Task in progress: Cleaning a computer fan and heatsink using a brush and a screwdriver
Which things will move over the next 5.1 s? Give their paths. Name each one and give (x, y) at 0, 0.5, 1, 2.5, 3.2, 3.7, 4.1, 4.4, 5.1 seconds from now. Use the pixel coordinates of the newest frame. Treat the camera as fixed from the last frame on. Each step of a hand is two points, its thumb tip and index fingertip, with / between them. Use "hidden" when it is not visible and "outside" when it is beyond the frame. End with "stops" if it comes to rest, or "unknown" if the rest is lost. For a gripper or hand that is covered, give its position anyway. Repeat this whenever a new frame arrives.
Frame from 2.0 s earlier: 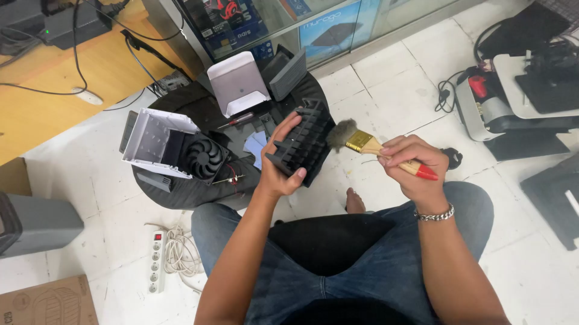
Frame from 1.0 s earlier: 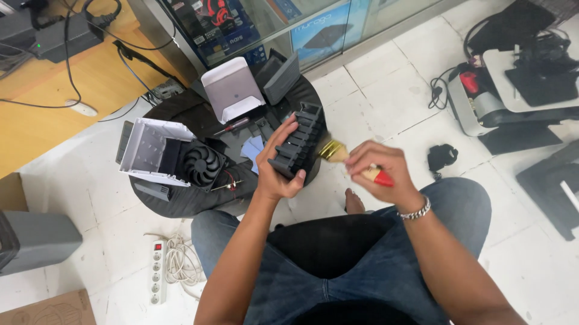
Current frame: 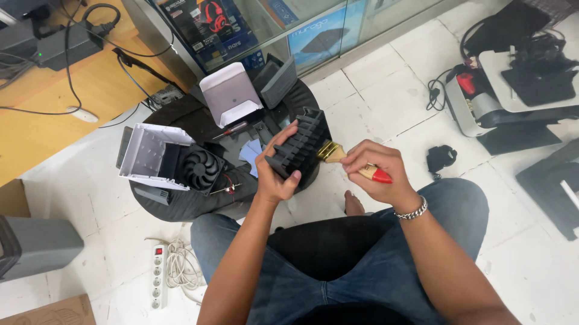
paintbrush with red-tipped wooden handle: (348, 162) (336, 186) (378, 152) (355, 168) (369, 160) (349, 163) (349, 167) (352, 164) (347, 174)
black slotted plastic frame: (300, 146) (308, 142) (286, 138) (318, 144) (318, 151) (312, 158) stops
left hand: (301, 174)/(295, 129) (307, 171)/(302, 126) (281, 168)/(275, 120) (319, 172)/(314, 125) (304, 172)/(304, 136) (312, 161)/(304, 138) (305, 170)/(303, 136) (303, 180)/(301, 144) (303, 181)/(295, 143)
right hand: (344, 171)/(349, 174) (331, 195)/(336, 199) (371, 155)/(380, 161) (349, 172)/(350, 175) (367, 160)/(372, 162) (347, 167)/(347, 172) (347, 173)/(351, 175) (351, 171)/(357, 172) (345, 177)/(352, 177)

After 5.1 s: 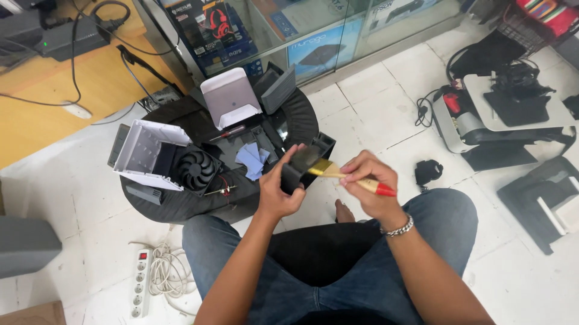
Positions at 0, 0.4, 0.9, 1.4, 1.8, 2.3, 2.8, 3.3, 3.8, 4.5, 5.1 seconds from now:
paintbrush with red-tipped wooden handle: (344, 177) (391, 160) (336, 173) (341, 164) (337, 181) (355, 172) (385, 152) (365, 168) (358, 170) (361, 177) (389, 169)
black slotted plastic frame: (308, 163) (319, 171) (311, 159) (303, 173) (306, 177) (310, 174) (307, 183) (308, 199) (312, 202) (313, 202) (303, 193)
left hand: (300, 184)/(295, 146) (300, 180)/(298, 148) (296, 160)/(303, 153) (275, 163)/(303, 151) (278, 164)/(309, 154) (285, 163)/(312, 146) (296, 193)/(307, 152) (300, 207)/(300, 168) (292, 206)/(302, 181) (306, 209)/(311, 170) (287, 208)/(309, 159)
right hand: (341, 181)/(348, 180) (392, 160)/(403, 160) (316, 186)/(324, 166) (329, 176)/(324, 166) (344, 179)/(348, 199) (377, 158)/(365, 184) (414, 128)/(395, 154) (402, 153)/(382, 176) (357, 158)/(370, 184) (365, 158)/(370, 187) (389, 148)/(399, 172)

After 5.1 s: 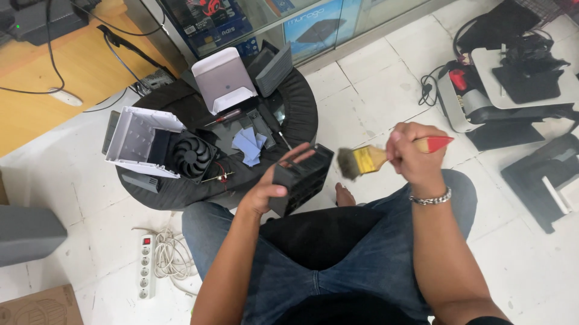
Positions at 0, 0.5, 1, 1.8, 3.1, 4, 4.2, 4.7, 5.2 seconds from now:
paintbrush with red-tipped wooden handle: (392, 153) (381, 154) (347, 170) (353, 181) (388, 143) (301, 172) (285, 157) (240, 109) (218, 111)
black slotted plastic frame: (301, 179) (300, 173) (300, 154) (288, 140) (290, 188) (256, 174) (240, 139) (200, 87) (179, 102)
left hand: (284, 195)/(307, 143) (281, 175)/(300, 154) (277, 159)/(299, 125) (256, 146)/(283, 114) (262, 190)/(287, 163) (214, 187)/(225, 179) (196, 215)/(183, 207) (200, 187)/(175, 190) (211, 179)/(199, 186)
right hand: (392, 131)/(403, 156) (393, 133)/(391, 161) (352, 150)/(360, 174) (344, 167)/(362, 191) (388, 122)/(388, 138) (273, 159)/(279, 161) (260, 132)/(269, 140) (207, 93)/(228, 86) (185, 97)/(201, 102)

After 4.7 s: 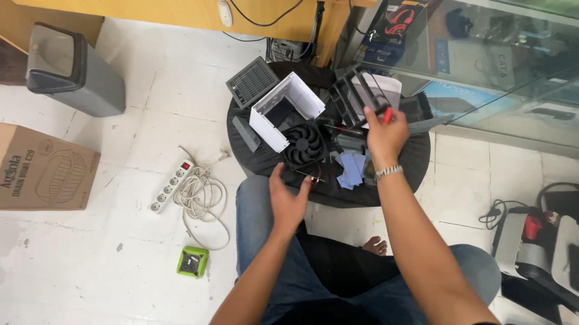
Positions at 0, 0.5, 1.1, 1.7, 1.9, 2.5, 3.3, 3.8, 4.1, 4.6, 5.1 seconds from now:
paintbrush with red-tipped wooden handle: (380, 140) (356, 125) (363, 182) (426, 262) (431, 309) (504, 309) (479, 272) (449, 281) (437, 286) (474, 271) (450, 282)
black slotted plastic frame: (360, 97) (328, 93) stops
black computer fan: (302, 144) (307, 147) (323, 157) (385, 210) (395, 245) (400, 265) (405, 263) (389, 252) (389, 255) (394, 257) (398, 265)
left hand: (308, 179)/(281, 165) (303, 170)/(286, 166) (307, 174)/(306, 176) (355, 192)/(387, 181) (359, 215)/(421, 221) (388, 230)/(420, 247) (390, 221)/(421, 248) (378, 237)/(379, 239) (380, 238)/(377, 242) (388, 239)/(382, 243) (400, 240)/(393, 248)
right hand: (366, 109)/(384, 114) (341, 95)/(348, 107) (345, 161)/(351, 163) (418, 224)/(416, 219) (424, 269)/(421, 261) (559, 318)/(508, 295) (479, 263)/(498, 270) (449, 277)/(472, 277) (433, 282)/(456, 284) (468, 262)/(488, 267) (446, 274)/(468, 277)

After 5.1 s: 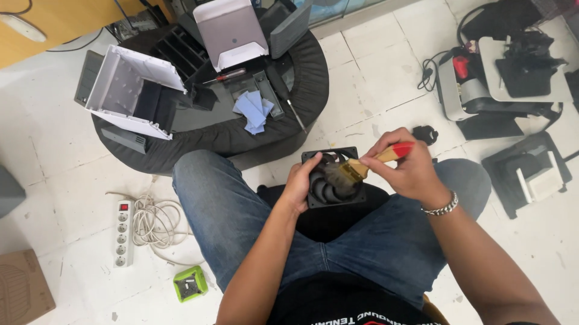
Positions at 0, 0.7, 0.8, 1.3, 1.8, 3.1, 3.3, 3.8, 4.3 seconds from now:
paintbrush with red-tipped wooden handle: (371, 163) (381, 163) (392, 155) (372, 170) (393, 152) (397, 141) (378, 167) (372, 191) (386, 164)
black computer fan: (333, 177) (336, 175) (337, 177) (336, 180) (337, 179) (341, 189) stops
left hand: (322, 153)/(325, 164) (321, 160)/(325, 154) (323, 161)/(326, 156) (318, 166)/(324, 162) (326, 165)/(328, 158) (335, 173)/(335, 164) (336, 174)/(336, 166) (327, 173)/(331, 168) (329, 170)/(333, 165)
right hand: (364, 159)/(383, 149) (374, 159)/(390, 151) (384, 152)/(404, 148) (365, 166)/(384, 161) (386, 148)/(403, 145) (390, 129)/(405, 131) (372, 155)/(386, 152) (367, 174)/(384, 178) (381, 151)/(394, 151)

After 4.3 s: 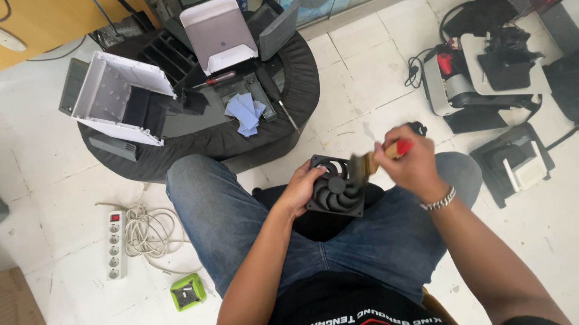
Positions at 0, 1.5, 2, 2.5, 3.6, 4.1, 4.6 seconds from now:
paintbrush with red-tipped wooden handle: (380, 158) (395, 154) (380, 163) (376, 190) (420, 150) (382, 201) (353, 228)
black computer fan: (337, 185) (340, 187) (342, 190) (342, 188) (344, 185) (347, 163) (336, 169)
left hand: (323, 167)/(327, 162) (329, 172)/(332, 163) (331, 176)/(334, 166) (334, 173)/(336, 164) (331, 170)/(337, 161) (325, 142)/(330, 109) (299, 149)/(346, 140)
right hand: (374, 145)/(387, 144) (401, 131)/(413, 141) (377, 145)/(393, 148) (372, 176)/(389, 184) (435, 136)/(449, 137) (349, 194)/(364, 179) (326, 221)/(345, 192)

